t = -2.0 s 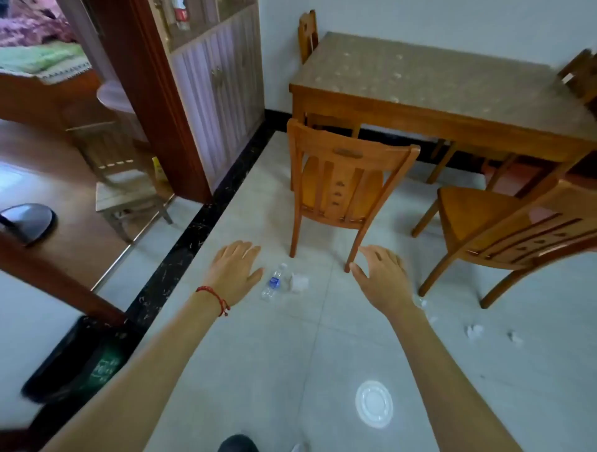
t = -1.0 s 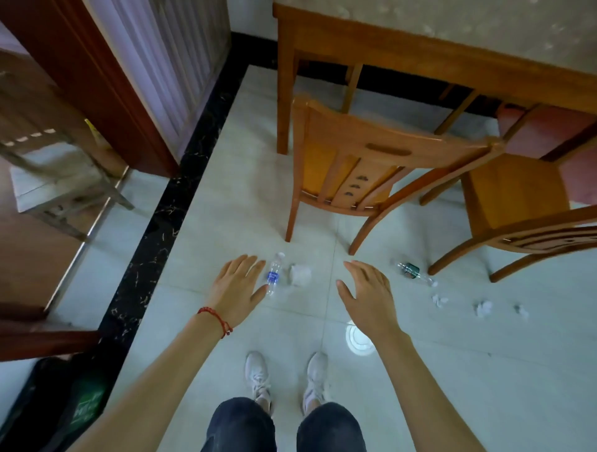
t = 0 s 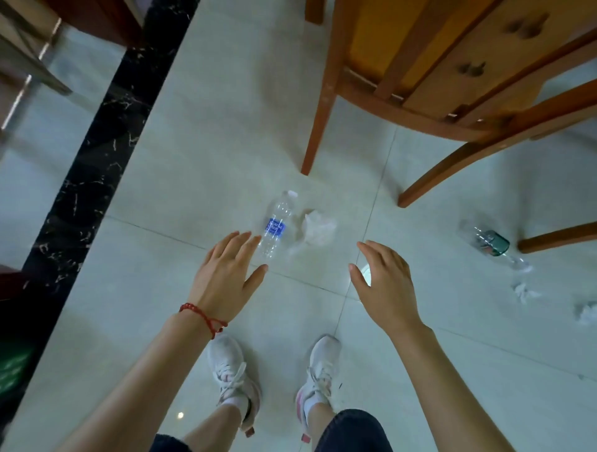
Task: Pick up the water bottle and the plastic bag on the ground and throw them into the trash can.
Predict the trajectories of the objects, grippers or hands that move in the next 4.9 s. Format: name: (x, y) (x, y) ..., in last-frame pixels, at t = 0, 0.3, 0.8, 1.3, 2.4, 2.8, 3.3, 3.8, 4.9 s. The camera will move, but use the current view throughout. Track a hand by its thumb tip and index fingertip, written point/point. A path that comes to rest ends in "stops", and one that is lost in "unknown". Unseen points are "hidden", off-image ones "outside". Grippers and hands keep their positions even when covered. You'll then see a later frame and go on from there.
clear water bottle with blue label: (275, 226) (275, 226) (275, 226) (276, 223) (271, 230) (263, 225) (246, 223) (196, 228) outside
crumpled translucent plastic bag: (318, 228) (318, 228) (318, 228) (318, 228) (311, 226) (306, 226) (300, 228) (283, 228) outside
left hand: (265, 264)/(254, 244) (271, 253)/(263, 238) (277, 233)/(268, 220) (281, 230)/(274, 227) (274, 233)/(274, 234) (269, 230)/(266, 229) (249, 227)/(248, 227) (201, 237)/(200, 237) outside
right hand: (353, 267)/(360, 248) (340, 254)/(346, 239) (328, 235)/(334, 222) (329, 226)/(336, 212) (311, 223)/(324, 215) (305, 225)/(316, 216) (297, 227)/(311, 213) (276, 226)/(300, 202) outside

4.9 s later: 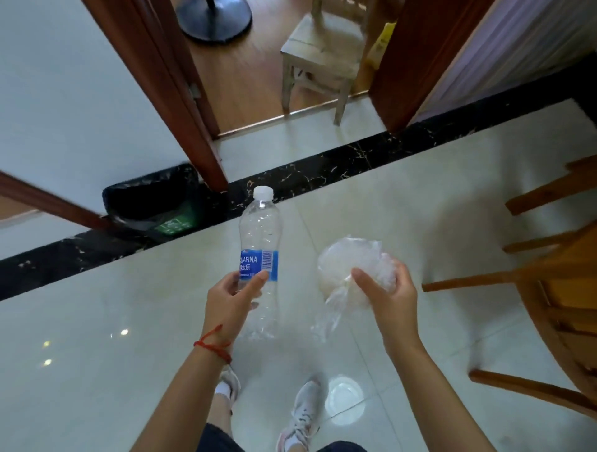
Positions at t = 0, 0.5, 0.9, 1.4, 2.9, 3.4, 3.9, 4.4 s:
clear water bottle with blue label: (259, 262) (92, 227) (60, 209) (92, 195) hidden hidden hidden hidden
crumpled translucent plastic bag: (353, 271) (192, 232) (169, 207) (177, 185) (172, 186) (142, 198) stops
left hand: (264, 270)/(261, 269) (92, 234)/(96, 234) (59, 214)/(66, 217) (88, 192)/(100, 202) (99, 190)/(96, 188) (82, 195)/(78, 193) (67, 185)/(58, 177) outside/(1, 128)
right hand: (355, 268)/(377, 250) (170, 221)/(195, 206) (143, 191)/(164, 178) (149, 164)/(167, 155) (142, 166)/(159, 160) (136, 167)/(165, 163) (101, 162)/(116, 142) (81, 106)/(104, 84)

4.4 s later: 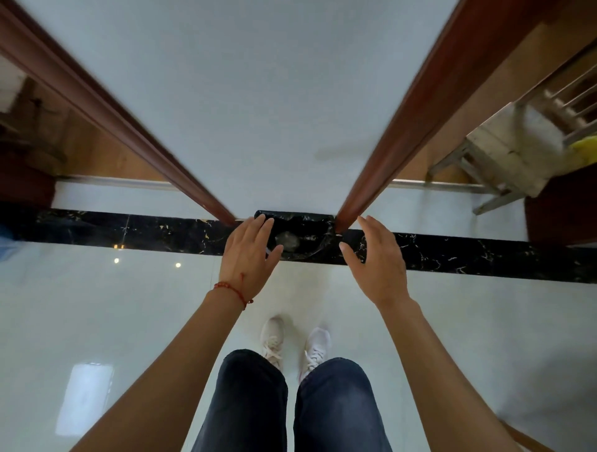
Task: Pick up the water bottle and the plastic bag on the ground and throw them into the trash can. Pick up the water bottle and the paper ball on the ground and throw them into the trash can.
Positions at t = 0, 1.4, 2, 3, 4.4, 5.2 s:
left hand: (281, 243)/(268, 224) outside/(480, 411) outside outside outside outside
right hand: (342, 243)/(360, 219) outside outside outside outside outside

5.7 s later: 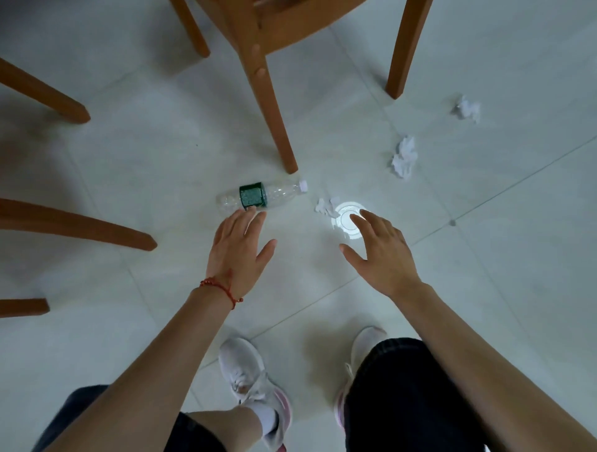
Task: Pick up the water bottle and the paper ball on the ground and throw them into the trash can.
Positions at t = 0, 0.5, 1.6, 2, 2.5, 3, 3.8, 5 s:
clear water bottle with green label: (258, 195) (266, 197) (275, 234) (269, 230) (263, 236) (239, 262) hidden hidden
small white paper ball: (326, 206) (326, 206) (320, 204) (322, 206) (321, 217) (315, 226) hidden hidden
left hand: (275, 237)/(259, 214) (276, 201)/(264, 184) (283, 222)/(275, 224) (272, 219)/(270, 222) (264, 224)/(261, 227) (230, 241)/(229, 250) unknown
right hand: (342, 245)/(354, 218) (329, 220)/(336, 202) (312, 208)/(322, 192) (316, 207)/(315, 203) (316, 215)/(315, 219) (306, 220)/(307, 216) unknown

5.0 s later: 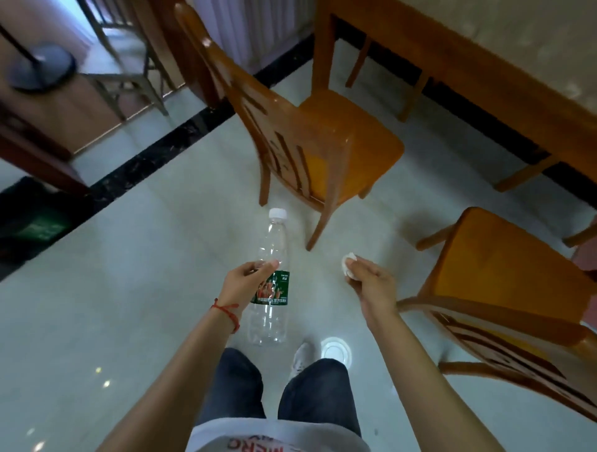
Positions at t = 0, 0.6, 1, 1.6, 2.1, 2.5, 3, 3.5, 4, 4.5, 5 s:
clear water bottle with green label: (271, 281) (139, 331) (54, 362) outside outside outside outside (22, 220) (16, 217) stops
small white paper ball: (350, 266) (128, 288) outside outside outside outside outside outside outside outside outside
left hand: (278, 262)/(274, 266) (57, 331)/(63, 337) outside outside outside outside outside outside outside outside outside
right hand: (344, 260)/(347, 254) (131, 282)/(145, 273) outside outside outside outside outside outside outside outside outside

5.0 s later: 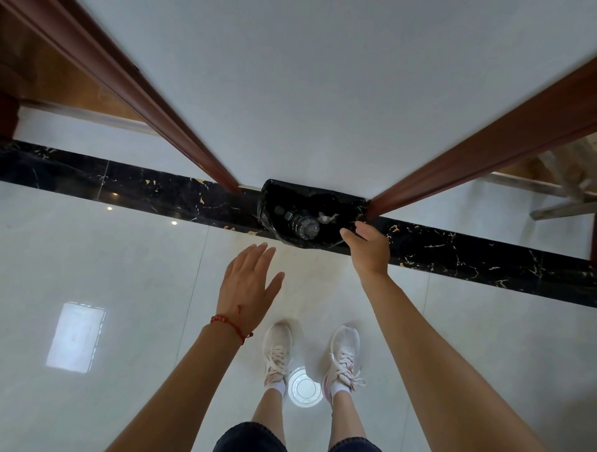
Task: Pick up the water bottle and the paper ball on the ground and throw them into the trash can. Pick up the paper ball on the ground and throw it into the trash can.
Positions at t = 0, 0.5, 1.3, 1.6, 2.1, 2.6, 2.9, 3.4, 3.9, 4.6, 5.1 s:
left hand: (281, 272)/(270, 257) (275, 274)/(263, 247) outside/(455, 337) outside unknown
right hand: (341, 229)/(354, 222) (355, 271)/(373, 242) outside outside outside outside unknown

